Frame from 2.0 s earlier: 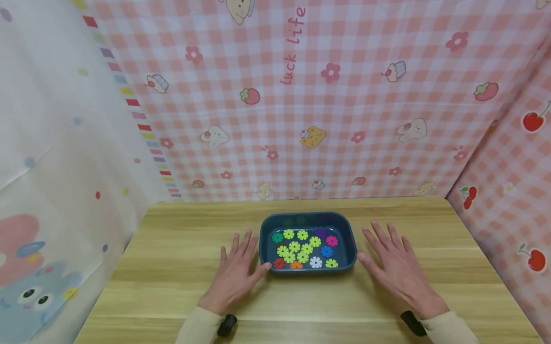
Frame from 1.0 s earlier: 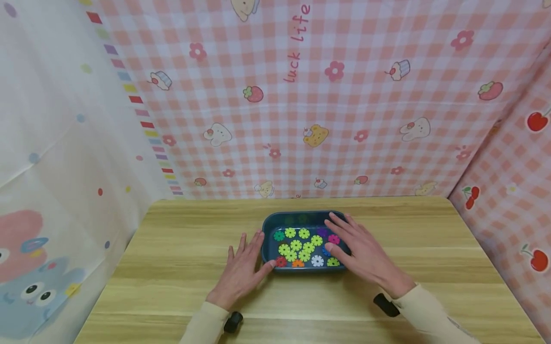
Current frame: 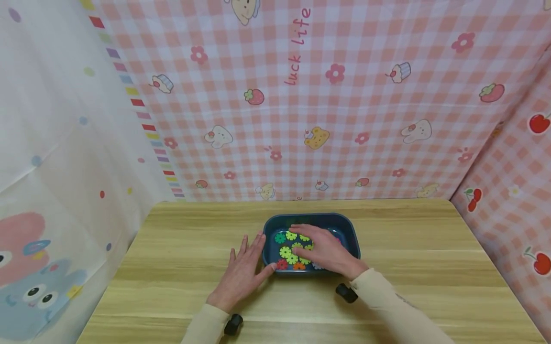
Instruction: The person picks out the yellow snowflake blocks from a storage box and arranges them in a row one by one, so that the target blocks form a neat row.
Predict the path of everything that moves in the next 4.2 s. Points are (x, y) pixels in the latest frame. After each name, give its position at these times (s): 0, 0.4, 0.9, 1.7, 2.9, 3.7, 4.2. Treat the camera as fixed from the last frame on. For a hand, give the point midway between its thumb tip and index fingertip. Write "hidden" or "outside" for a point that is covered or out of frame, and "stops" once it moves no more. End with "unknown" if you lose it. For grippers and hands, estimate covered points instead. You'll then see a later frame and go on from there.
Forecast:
yellow snowflake block: (285, 252) (285, 252) (285, 252) (286, 252) (295, 246) (296, 263) (295, 277)
right hand: (289, 237) (284, 241) (282, 246) (281, 251) (290, 244) (292, 260) (292, 274)

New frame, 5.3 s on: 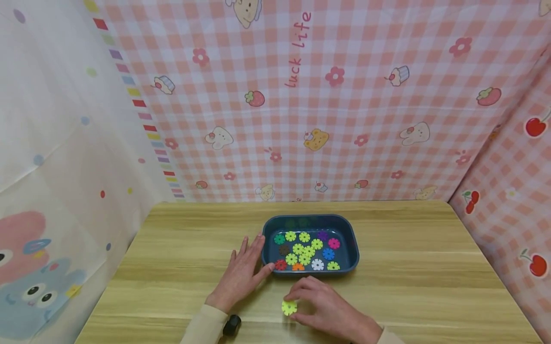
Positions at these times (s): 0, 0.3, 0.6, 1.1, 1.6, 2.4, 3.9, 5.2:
right hand: (284, 303) (282, 304) (280, 304) (277, 303) (276, 304) (277, 308) (297, 232) (286, 233)

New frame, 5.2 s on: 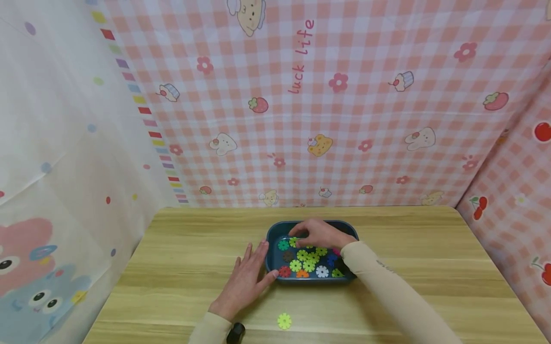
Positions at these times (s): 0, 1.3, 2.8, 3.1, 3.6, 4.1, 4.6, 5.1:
yellow snowflake block: (294, 243) (294, 247) (296, 243) (297, 239) (304, 238) (309, 253) (308, 279) (304, 307)
right hand: (290, 238) (290, 244) (291, 242) (292, 240) (298, 240) (302, 252) (302, 277) (301, 302)

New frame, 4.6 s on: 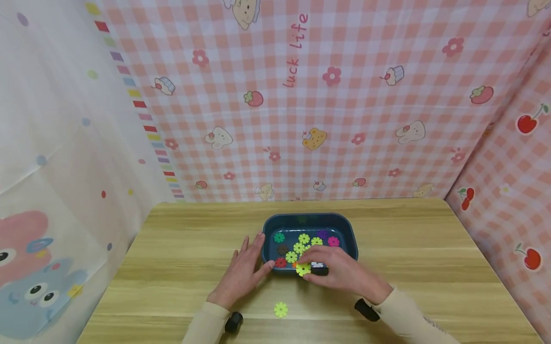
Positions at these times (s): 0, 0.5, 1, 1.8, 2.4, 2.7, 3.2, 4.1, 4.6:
yellow snowflake block: (303, 269) (300, 296) (297, 308) stops
right hand: (298, 267) (296, 292) (293, 303) (291, 305) (295, 293) (304, 271) (312, 247) (308, 244) (305, 246)

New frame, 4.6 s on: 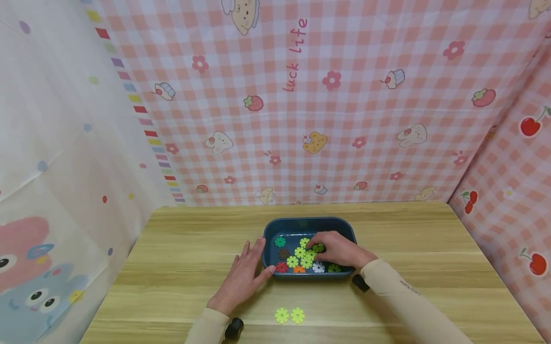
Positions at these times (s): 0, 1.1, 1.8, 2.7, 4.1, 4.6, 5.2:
yellow snowflake block: (310, 255) (310, 253) (310, 249) (313, 253) (319, 291) (318, 304) (316, 309)
right hand: (306, 250) (304, 253) (305, 247) (308, 252) (314, 289) (312, 299) (310, 304)

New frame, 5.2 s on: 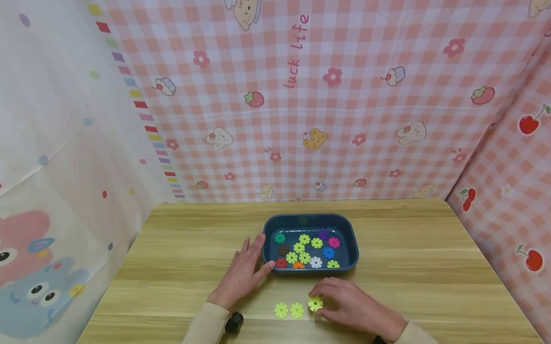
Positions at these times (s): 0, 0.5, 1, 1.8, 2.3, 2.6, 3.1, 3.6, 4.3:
right hand: (309, 299) (307, 303) (306, 304) (306, 299) (314, 268) (316, 255) (311, 242) (306, 240) (301, 252)

